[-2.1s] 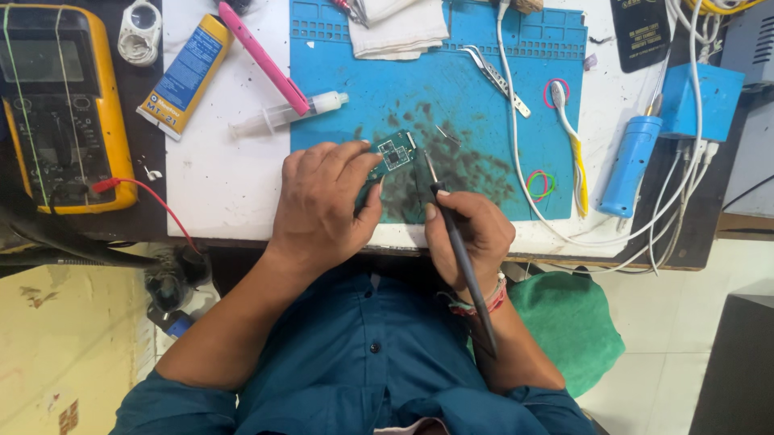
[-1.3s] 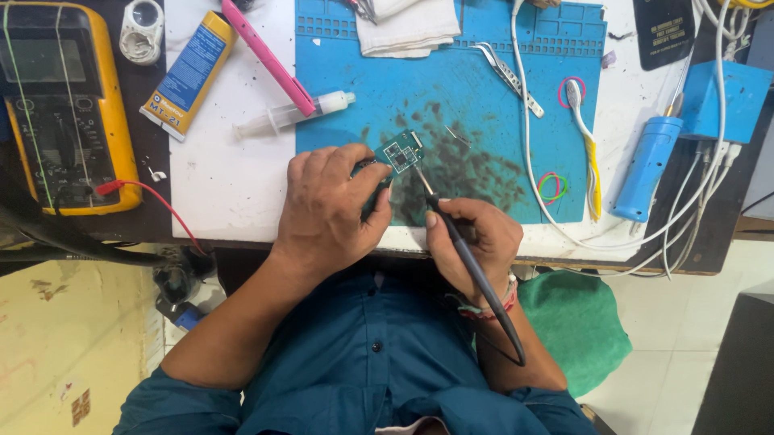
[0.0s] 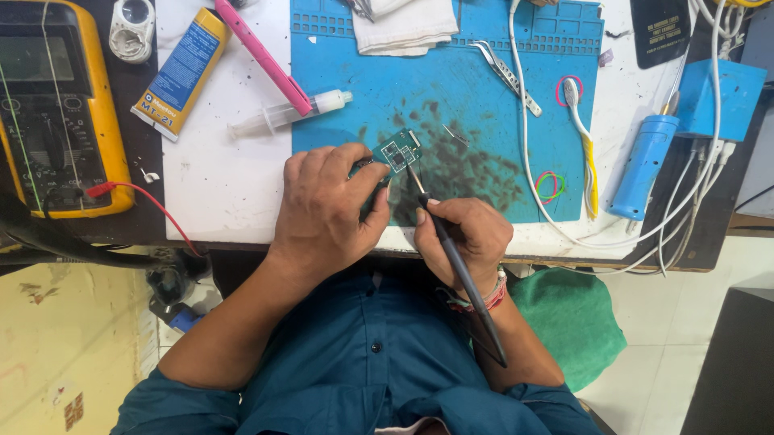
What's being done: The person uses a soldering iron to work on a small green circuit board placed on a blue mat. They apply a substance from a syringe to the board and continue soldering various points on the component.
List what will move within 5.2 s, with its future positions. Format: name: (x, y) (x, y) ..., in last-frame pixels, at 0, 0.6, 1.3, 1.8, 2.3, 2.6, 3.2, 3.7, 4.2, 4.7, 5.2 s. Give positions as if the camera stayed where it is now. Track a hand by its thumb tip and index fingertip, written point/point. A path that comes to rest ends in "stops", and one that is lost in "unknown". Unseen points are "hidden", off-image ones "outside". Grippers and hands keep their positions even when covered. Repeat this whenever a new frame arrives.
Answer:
black soldering iron: (455, 256) (455, 257) (454, 256) (453, 256) (454, 256) (453, 255) (454, 257) (453, 257) (453, 257) (458, 253) (476, 196)
right hand: (423, 212)/(435, 205) (424, 212)/(436, 204) (423, 212)/(435, 205) (422, 212)/(433, 205) (423, 211)/(435, 204) (422, 211)/(434, 204) (424, 211)/(436, 205) (421, 213)/(433, 207) (421, 213)/(432, 206) (427, 207)/(439, 199) (466, 155)/(474, 134)

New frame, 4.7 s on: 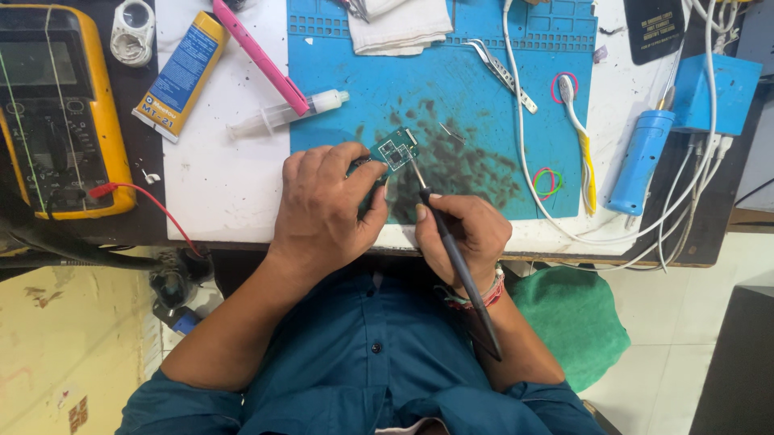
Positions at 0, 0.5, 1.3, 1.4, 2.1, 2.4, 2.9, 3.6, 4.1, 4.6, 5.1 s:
black soldering iron: (456, 253) (473, 195) (443, 189) (444, 192) (434, 209) (423, 204) (422, 204) (418, 204) (434, 215) (406, 201) (418, 206)
clear plastic syringe: (289, 112) (289, 112) (314, 98) (317, 93) (347, 130) (357, 137) (356, 139) (359, 141) (363, 146) (348, 134) (318, 116)
short piece of solder wire: (450, 132) (447, 139) (443, 151) (445, 153) hidden hidden hidden hidden hidden hidden hidden
left hand: (383, 194)/(381, 167) (383, 193)/(380, 156) (337, 148)/(329, 104) (333, 140)/(320, 95) (358, 140)/(351, 115) (364, 148)/(360, 122) (363, 149)/(360, 124) (363, 149)/(359, 127) (359, 152)/(362, 132) (335, 144)/(355, 138) (347, 144)/(363, 133)
right hand: (424, 207)/(437, 199) (462, 155)/(469, 133) (452, 160)/(459, 144) (454, 160)/(462, 146) (426, 162)/(451, 142) (412, 162)/(434, 142) (409, 164)/(431, 145) (406, 168)/(426, 149) (403, 178)/(420, 153) (405, 182)/(408, 168) (409, 174)/(417, 167)

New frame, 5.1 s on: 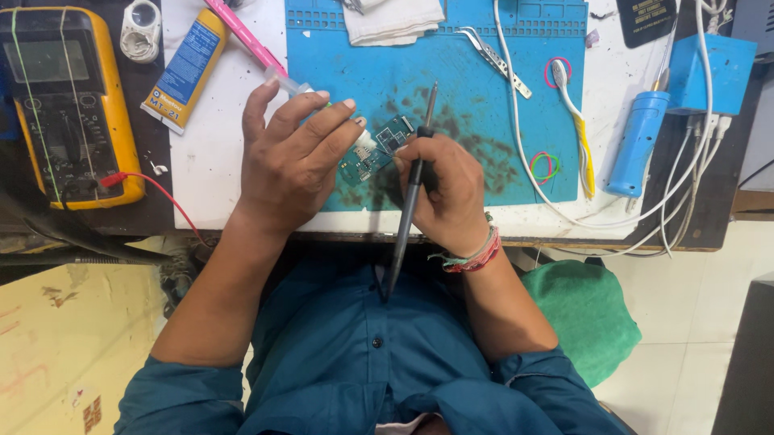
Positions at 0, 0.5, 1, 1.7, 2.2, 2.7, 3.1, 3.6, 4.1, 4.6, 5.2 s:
black soldering iron: (411, 191) (409, 184) (411, 182) (408, 182) (393, 179) (392, 173) (398, 177) (414, 186) (403, 211) (494, 236) (453, 244)
clear plastic syringe: (314, 106) (321, 99) (315, 98) (315, 98) (310, 105) (358, 134) (352, 122) (303, 102) stops
short piece of solder wire: hidden hidden hidden hidden hidden hidden hidden hidden hidden (373, 141) (394, 144)
left hand: (343, 134)/(357, 123) (342, 139)/(365, 124) (347, 136)/(362, 120) (348, 136)/(362, 123) (342, 138)/(355, 131) (353, 145)/(357, 137) (344, 132)/(350, 121) (372, 156)/(367, 136) (398, 166)/(404, 157) (366, 154)/(367, 143) (385, 161)/(389, 144)
right hand: (402, 162)/(408, 151) (415, 158)/(409, 150) (415, 157)/(415, 146) (413, 157)/(411, 147) (407, 165)/(402, 149) (406, 164)/(412, 145) (422, 156)/(431, 139) (423, 154)/(449, 137) (411, 175)/(439, 166) (475, 190)/(487, 173) (427, 200)/(440, 191)

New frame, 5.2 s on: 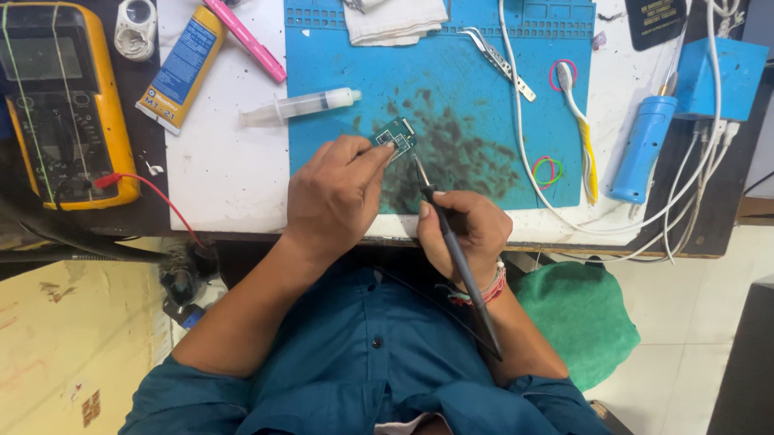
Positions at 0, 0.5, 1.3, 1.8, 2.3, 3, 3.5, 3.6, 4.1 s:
left hand: (386, 164)/(391, 148) (376, 177)/(393, 148) (367, 182)/(391, 148) (376, 170)/(391, 151) stops
right hand: (428, 204)/(442, 196) (420, 200)/(430, 193) stops

